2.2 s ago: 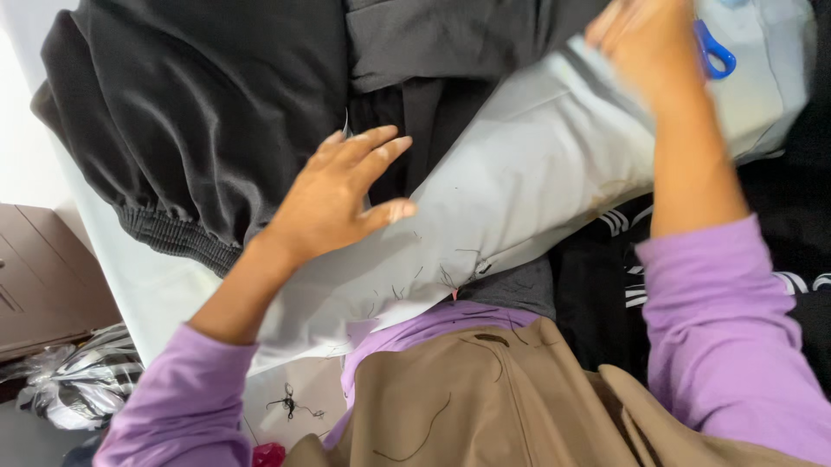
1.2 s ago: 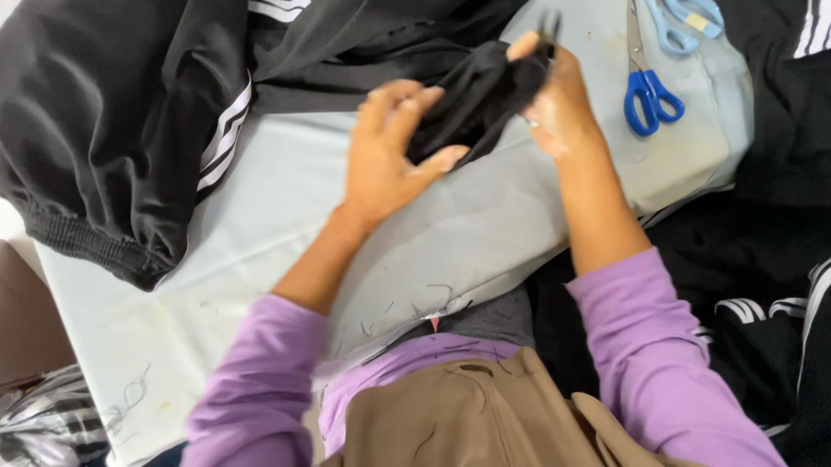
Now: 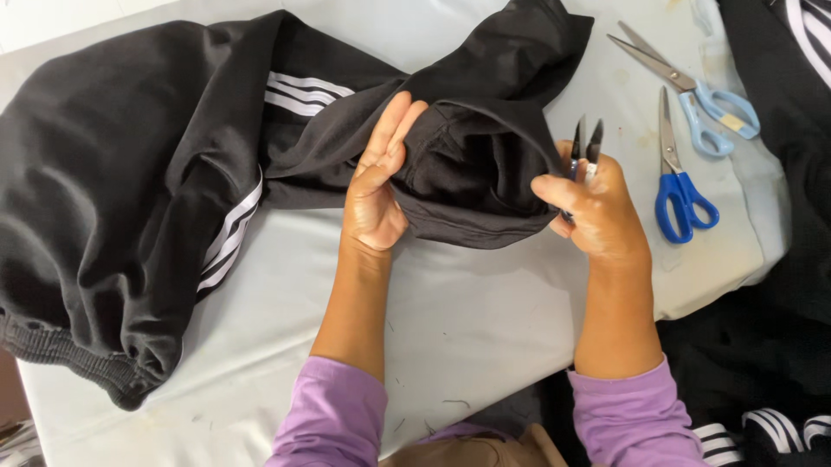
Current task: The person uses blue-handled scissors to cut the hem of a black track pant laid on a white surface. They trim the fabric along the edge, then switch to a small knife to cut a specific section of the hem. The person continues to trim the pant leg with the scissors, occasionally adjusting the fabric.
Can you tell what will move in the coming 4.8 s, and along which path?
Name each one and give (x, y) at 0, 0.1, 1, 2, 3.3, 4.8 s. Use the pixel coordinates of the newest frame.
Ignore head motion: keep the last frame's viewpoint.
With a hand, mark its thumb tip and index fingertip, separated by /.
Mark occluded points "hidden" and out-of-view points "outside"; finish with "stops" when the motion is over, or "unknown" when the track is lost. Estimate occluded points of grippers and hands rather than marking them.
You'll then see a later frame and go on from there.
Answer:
small metal thread snips: (584, 162) (591, 154) (551, 128) (552, 122) (577, 122) (633, 208)
left hand: (402, 148)/(404, 101) (416, 159)/(420, 106) (378, 125)/(402, 119) (437, 179)/(447, 171) (456, 217)/(416, 216) (416, 160)/(471, 171)
right hand: (536, 180)/(544, 179) (548, 171)/(547, 176) (559, 131)/(515, 128) (571, 149)/(532, 161) (552, 146)/(544, 157) (510, 265)/(511, 276)

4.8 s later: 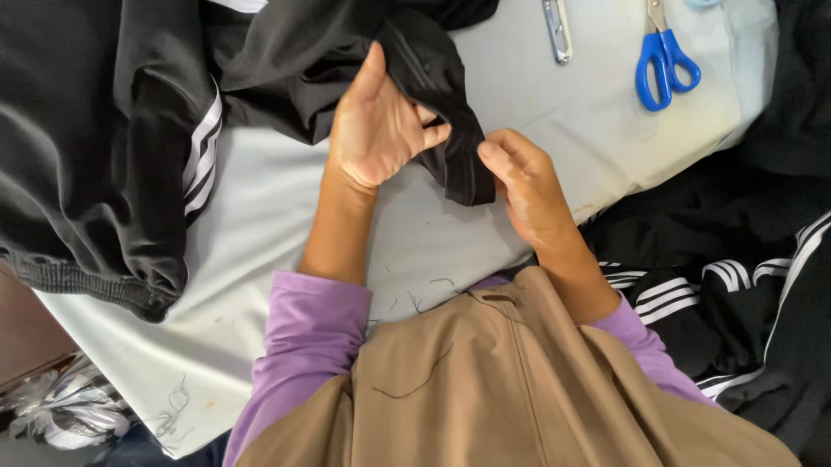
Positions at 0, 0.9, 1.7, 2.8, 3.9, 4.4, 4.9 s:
black track pants with white stripes: (227, 58) (239, 76) (247, 64) (212, 67) (226, 63) (225, 63) (228, 46)
dark blue-handled scissors: (661, 39) (659, 91) (683, 117) (691, 138) (596, 123) (541, 194) (526, 183)
left hand: (374, 44)/(434, 50) (426, 64)/(433, 39) (484, 131)/(485, 110) (426, 77)/(425, 56) (471, 113)/(483, 114) (439, 115)/(455, 114) (460, 129)/(477, 126)
right hand: (483, 149)/(485, 160) (652, 119)/(691, 106) (673, 164)/(688, 155) (651, 216)/(627, 185) (516, 165)/(539, 162) (516, 235)/(557, 211) (508, 231)/(552, 219)

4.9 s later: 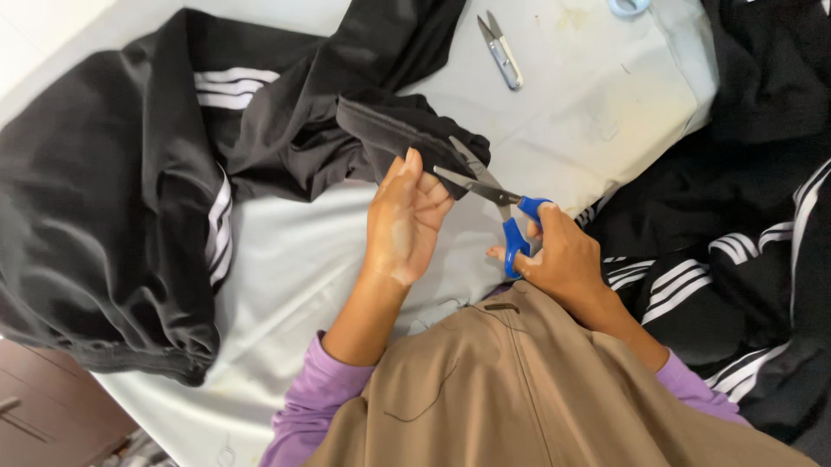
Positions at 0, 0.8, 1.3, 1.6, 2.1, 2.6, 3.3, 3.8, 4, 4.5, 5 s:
left hand: (430, 168)/(444, 162) (429, 176)/(442, 165) (429, 181)/(441, 166) (433, 184)/(444, 167) (428, 178)/(439, 161) (425, 173)/(436, 155) (428, 177)/(421, 147) (438, 187)/(431, 148) (433, 187)/(428, 151) (443, 180)/(434, 148) (452, 183)/(438, 145)
right hand: (497, 248)/(536, 229) (508, 249)/(537, 234) (518, 245)/(539, 231) (487, 249)/(528, 222) (517, 247)/(529, 224) (527, 244)/(536, 231) (539, 229)/(548, 221) (525, 234)/(541, 222) (542, 231)/(549, 222) (515, 235)/(540, 216) (532, 226)/(547, 212)

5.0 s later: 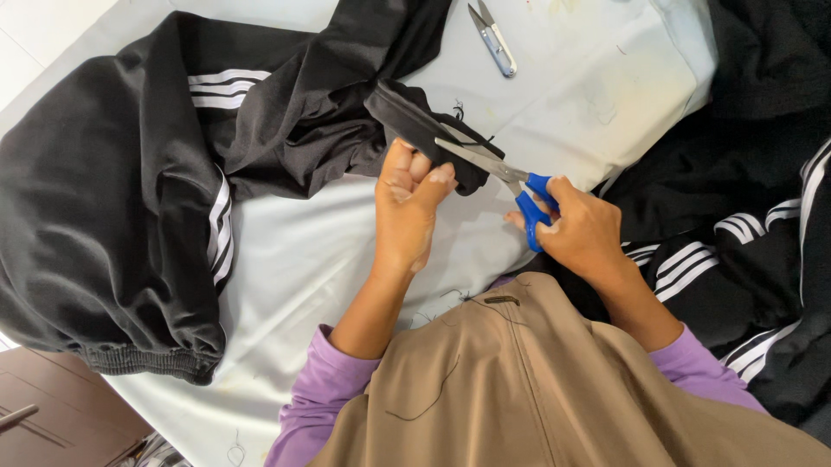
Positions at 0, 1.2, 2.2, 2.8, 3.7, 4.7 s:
left hand: (448, 171)/(434, 132) (429, 161)/(418, 131) (454, 162)/(438, 127) stops
right hand: (531, 213)/(546, 198) (524, 222)/(550, 205) (547, 212)/(559, 200) (533, 216)/(547, 203) (524, 220)/(543, 203) (516, 230)/(541, 212)

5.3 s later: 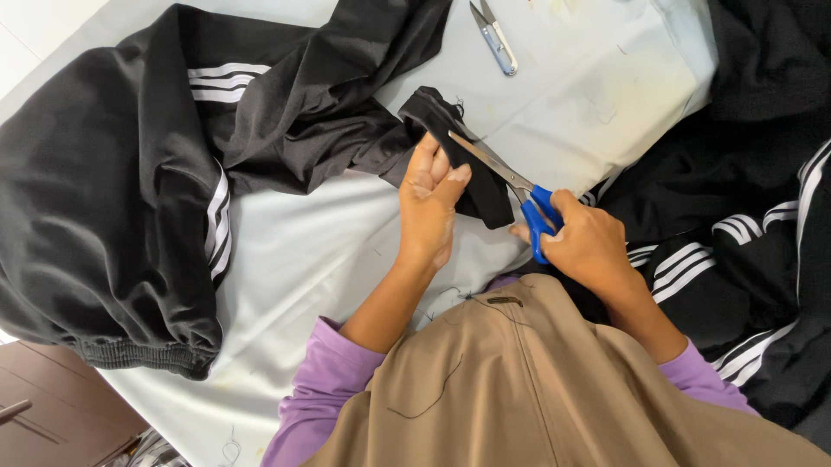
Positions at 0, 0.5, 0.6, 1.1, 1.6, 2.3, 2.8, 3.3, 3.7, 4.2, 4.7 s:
black track pants with white stripes: (221, 137) (220, 138) (220, 138) (219, 138) (218, 138) (218, 142) (216, 143) (222, 140) (218, 145) (221, 151) (218, 159)
dark blue-handled scissors: (521, 185) (526, 186) (526, 188) (522, 183) (525, 183) (579, 81) stops
black fabric trimmings: (460, 108) (460, 108) (460, 108) (460, 108) (460, 108) (460, 108) (460, 108) (460, 108) (446, 107) (440, 331) hidden
left hand: (466, 167)/(439, 119) (475, 168)/(449, 120) (470, 162)/(441, 117) (473, 168)/(449, 125) (474, 176)/(454, 135) (365, 153)/(374, 149) (369, 155)/(378, 152) (366, 150)/(376, 150) (315, 154)/(305, 167) (313, 163)/(310, 166) (387, 277)/(390, 282)
right hand: (530, 229)/(550, 214) (547, 231)/(555, 212) (550, 232)/(556, 214) (541, 224)/(552, 211) (547, 227)/(554, 215) (581, 114)/(592, 95) (520, 144)/(510, 143) (465, 166)/(462, 156) (460, 113)/(457, 106) (466, 334)/(464, 337) (524, 251)/(514, 246)

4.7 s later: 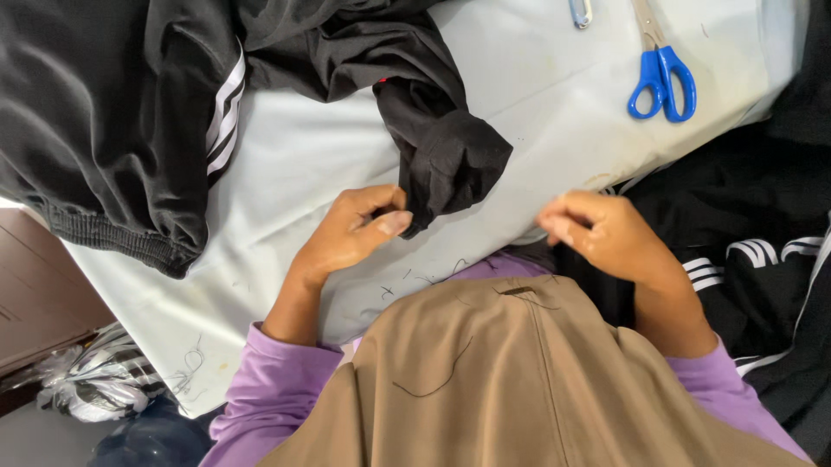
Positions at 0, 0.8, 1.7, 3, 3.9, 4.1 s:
black track pants with white stripes: (247, 32) (242, 39) (256, 11) (230, 18) (245, 17) (248, 21)
left hand: (402, 216)/(403, 223) (309, 191)/(301, 192) (532, 222)/(532, 207) (423, 86)/(432, 102) (434, 52)/(426, 31) (445, 59)/(435, 22)
right hand: (546, 224)/(536, 217) (519, 140)/(501, 150) (522, 205)/(500, 190) (535, 174)/(497, 129) (486, 126)/(495, 84) (517, 124)/(514, 94)

